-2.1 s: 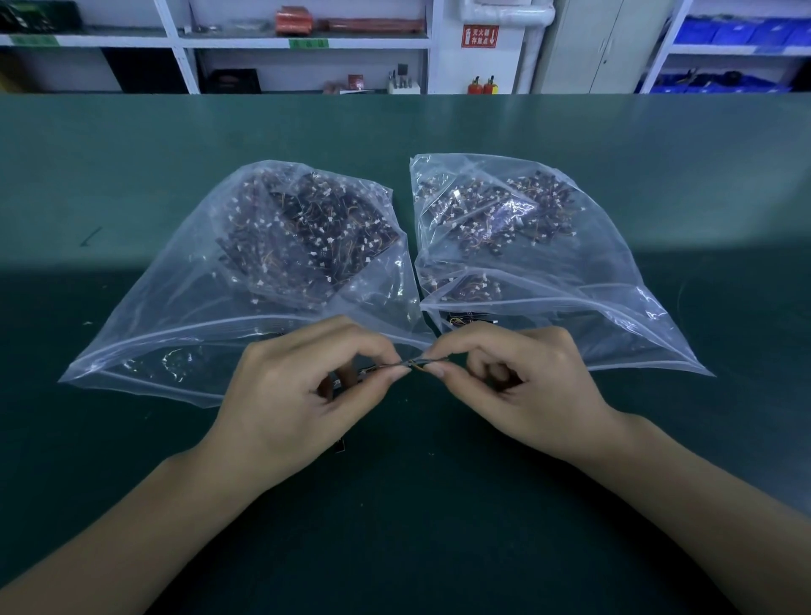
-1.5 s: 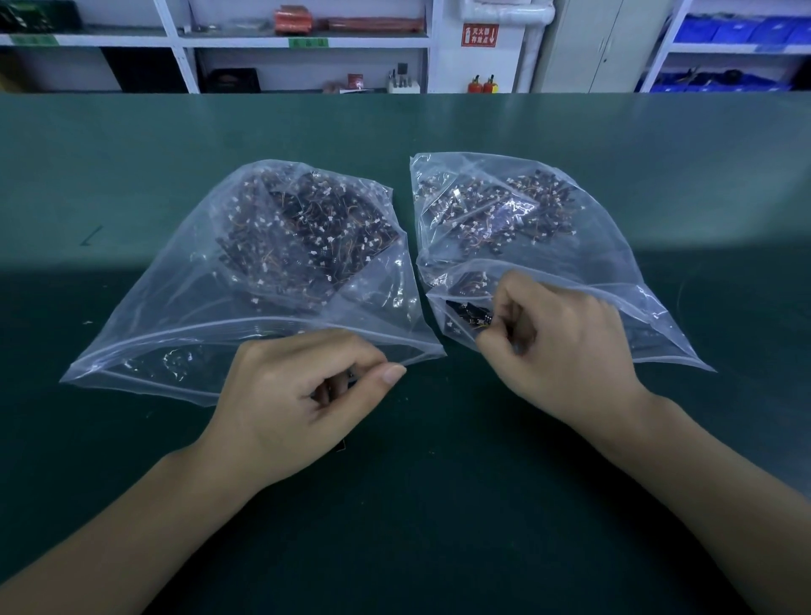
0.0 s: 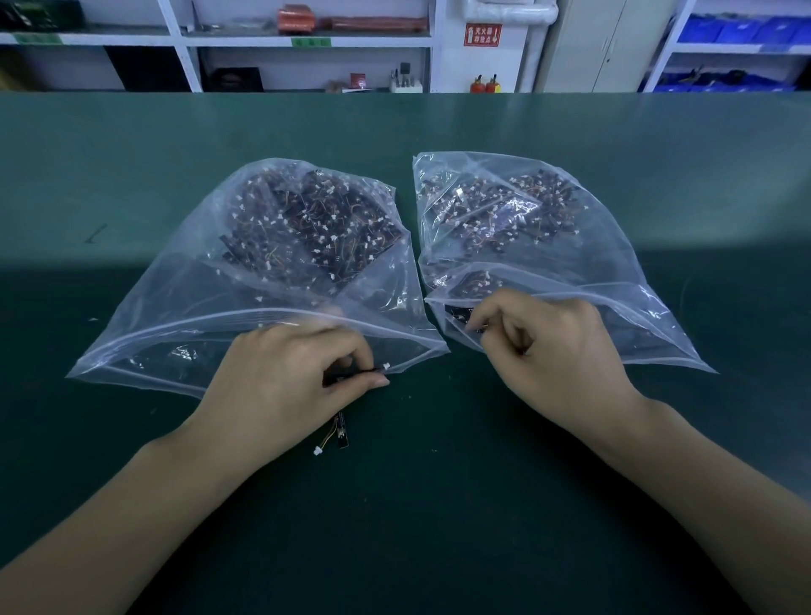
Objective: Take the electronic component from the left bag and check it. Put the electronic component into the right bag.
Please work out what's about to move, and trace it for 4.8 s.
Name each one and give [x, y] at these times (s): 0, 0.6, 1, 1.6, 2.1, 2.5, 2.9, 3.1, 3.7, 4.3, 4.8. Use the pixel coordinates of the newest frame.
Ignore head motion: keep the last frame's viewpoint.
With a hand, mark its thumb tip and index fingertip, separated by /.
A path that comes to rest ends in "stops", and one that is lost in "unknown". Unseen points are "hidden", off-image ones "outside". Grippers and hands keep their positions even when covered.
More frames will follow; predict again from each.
small black circuit strip with wires: [361, 373] [376, 373] [389, 366] [418, 369] [419, 359] [419, 363] [422, 362] [422, 360] [493, 323] [496, 310] hidden
left hand: [386, 378]/[361, 379] [386, 383]/[398, 369] [396, 362]/[387, 362] [403, 367]/[403, 357] [394, 362]/[399, 354] [394, 363]/[397, 362] [395, 359]/[398, 358] [395, 359]/[400, 358] [385, 348]/[352, 388] [379, 342]/[338, 370] [346, 345]/[319, 344]
right hand: [500, 324]/[480, 329] [463, 349]/[430, 345] [452, 357]/[428, 340] [436, 359]/[423, 347] [442, 352]/[451, 344] [437, 359]/[446, 353] [439, 360]/[445, 355] [437, 358]/[446, 353] [487, 329]/[498, 326] [496, 315]/[492, 315] [510, 313]/[486, 298]

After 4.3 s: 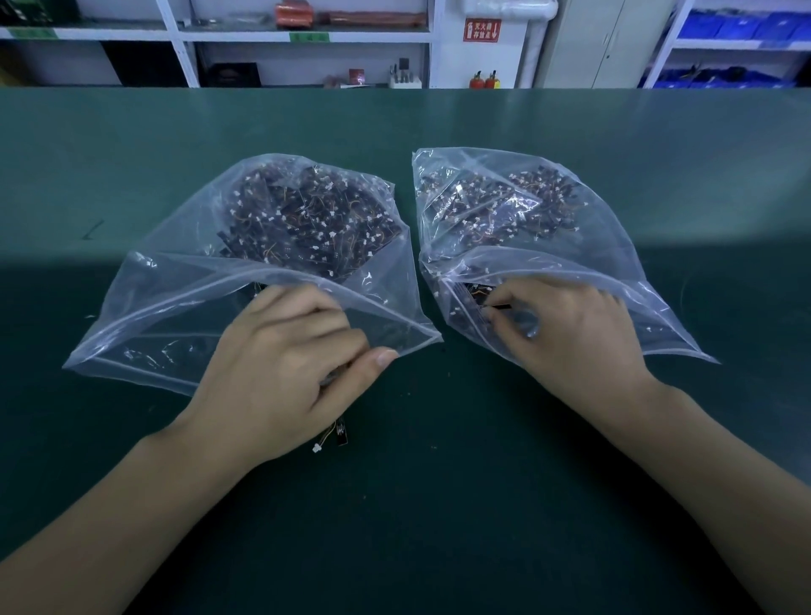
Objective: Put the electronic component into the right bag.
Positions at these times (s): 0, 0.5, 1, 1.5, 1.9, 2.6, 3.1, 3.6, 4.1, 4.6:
small black circuit strip with wires: hidden hidden hidden hidden [419, 348] [417, 350] [421, 352] [422, 353] [502, 315] [500, 314]
left hand: [379, 339]/[337, 367] [346, 342]/[318, 341] [305, 327]/[308, 308] [354, 330]/[359, 320] [395, 350]/[403, 320] [402, 350]/[394, 337] [403, 350]/[387, 351] [401, 352]/[384, 358] [388, 340]/[392, 341] [376, 336]/[341, 389]
right hand: [495, 311]/[492, 311] [510, 310]/[486, 295] [504, 317]/[485, 333] [488, 327]/[465, 335] [434, 352]/[433, 323] [441, 346]/[434, 335] [441, 343]/[436, 338] [439, 343]/[434, 339] [494, 323]/[504, 319] [498, 315]/[508, 319]

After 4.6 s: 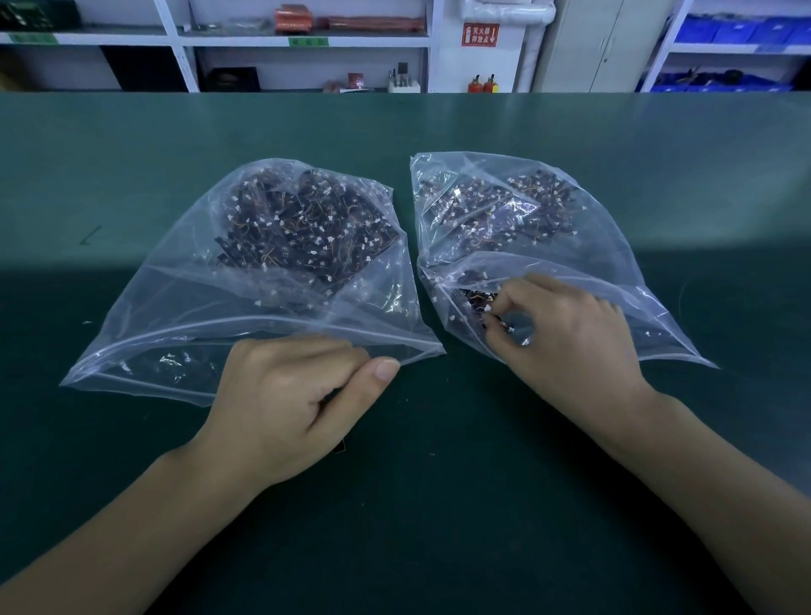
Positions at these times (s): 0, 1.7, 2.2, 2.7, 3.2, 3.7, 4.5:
small black circuit strip with wires: hidden hidden [343, 336] [411, 370] [414, 357] [416, 365] [415, 372]
left hand: [373, 342]/[338, 396] [287, 338]/[307, 313] [338, 335]/[353, 323] [402, 372]/[410, 346] [391, 357]/[386, 354] [394, 364]/[391, 371] [395, 364]/[390, 376]
right hand: [496, 321]/[506, 324] [472, 347]/[451, 361] [473, 343]/[447, 354] [449, 358]/[428, 342] [447, 347]/[443, 345] [440, 360]/[434, 357] [435, 359]/[429, 359]

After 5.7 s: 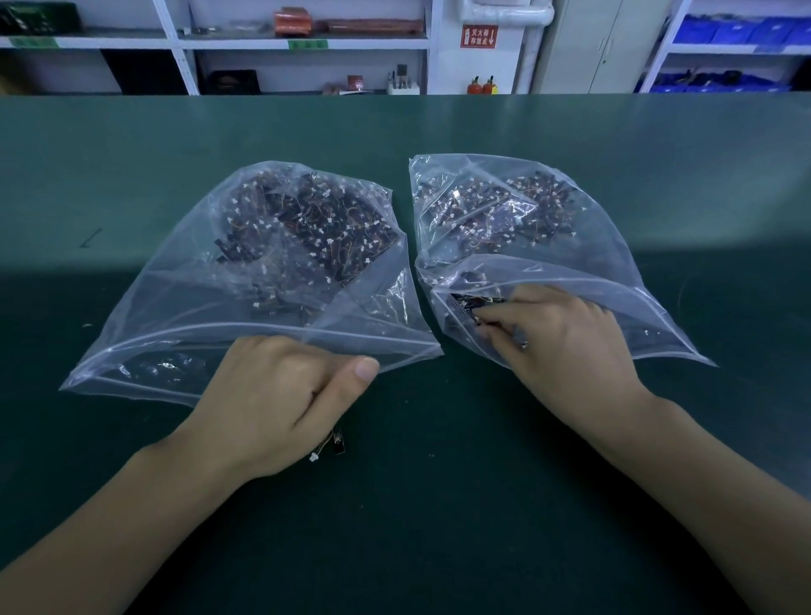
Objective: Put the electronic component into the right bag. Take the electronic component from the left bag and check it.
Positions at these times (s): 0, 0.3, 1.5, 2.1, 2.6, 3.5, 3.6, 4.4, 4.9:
small black circuit strip with wires and white plug: [336, 440] [336, 440] [409, 388] [411, 378] [411, 365] [412, 374] [411, 371] [452, 350] [494, 324]
left hand: [356, 349]/[323, 407] [366, 374]/[336, 408] [390, 398]/[406, 381] [402, 377]/[399, 371] [393, 361]/[393, 358] [384, 371]/[386, 375] [383, 370]/[385, 375] [394, 358]/[378, 374] [386, 354]/[345, 397]
right hand: [486, 329]/[482, 327] [481, 336]/[475, 331] [428, 378]/[423, 375] [435, 374]/[429, 373] [436, 359]/[437, 356] [436, 365]/[430, 362] [433, 364]/[430, 361] [453, 356]/[458, 359] [497, 331]/[514, 329]

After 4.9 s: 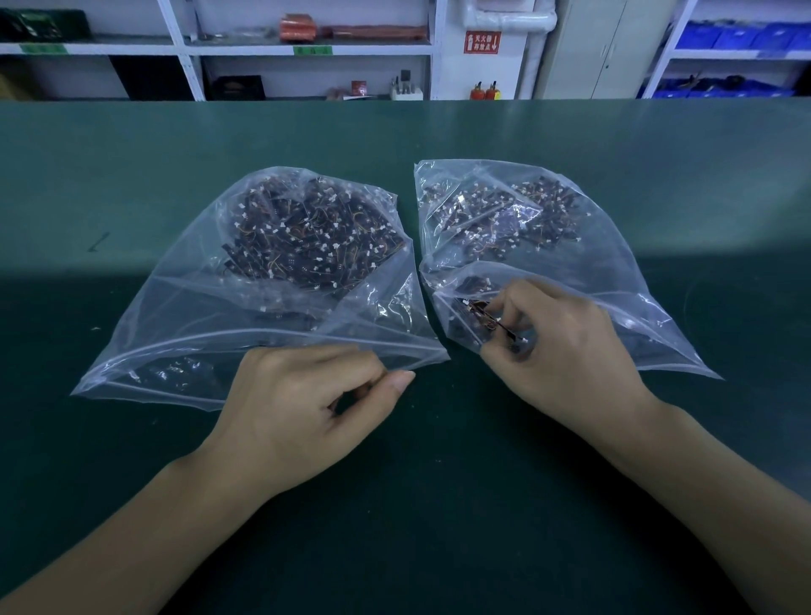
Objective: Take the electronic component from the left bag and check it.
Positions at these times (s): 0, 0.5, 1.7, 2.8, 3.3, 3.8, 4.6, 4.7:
small black circuit strip with wires: hidden hidden hidden [351, 353] [392, 383] [405, 381] [424, 371] [424, 370]
left hand: [393, 358]/[352, 402] [380, 351]/[315, 402] [326, 341]/[331, 313] [365, 346]/[367, 341] [414, 389]/[400, 375] [421, 392]/[409, 366] [405, 373]/[400, 362] [404, 371]/[398, 361]
right hand: [503, 336]/[521, 334] [498, 342]/[487, 323] [498, 339]/[477, 331] [462, 343]/[461, 386] [446, 362]/[468, 369] [445, 370]/[439, 361] [449, 362]/[448, 357] [449, 361]/[448, 356]

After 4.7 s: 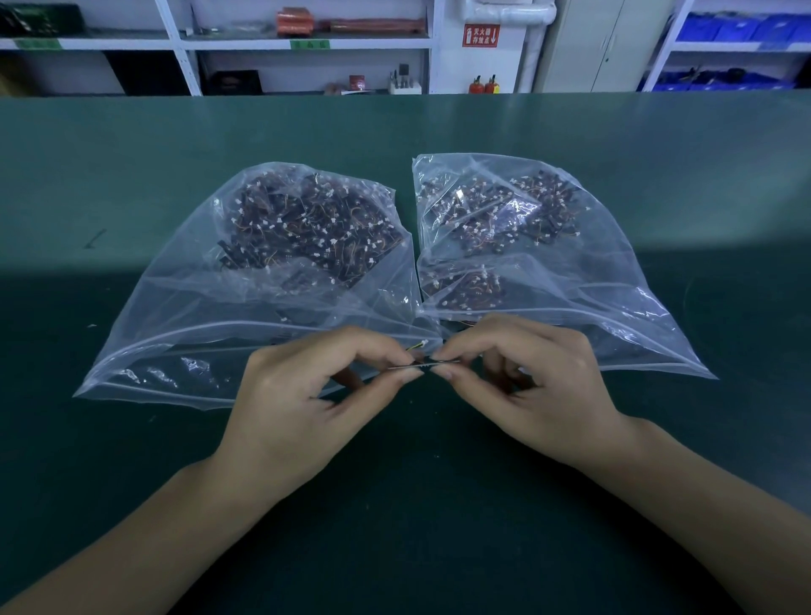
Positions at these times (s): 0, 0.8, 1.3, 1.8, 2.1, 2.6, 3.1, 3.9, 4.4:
small black circuit strip with wires: [422, 365] [425, 367] [447, 361] [497, 339] hidden hidden hidden hidden hidden
left hand: [402, 366]/[396, 356] [405, 367]/[399, 359] [405, 368]/[384, 371] [364, 316]/[319, 378] [328, 327]/[326, 336] [332, 332]/[322, 315] [319, 332]/[324, 329] [419, 389]/[421, 361] [431, 398]/[405, 372]
right hand: [447, 356]/[446, 352] [445, 359]/[444, 355] [459, 361]/[474, 368] [484, 335]/[499, 342] [501, 340]/[483, 342] [504, 333]/[476, 337] [494, 334]/[479, 343] [444, 356]/[433, 341] [435, 363]/[436, 363]

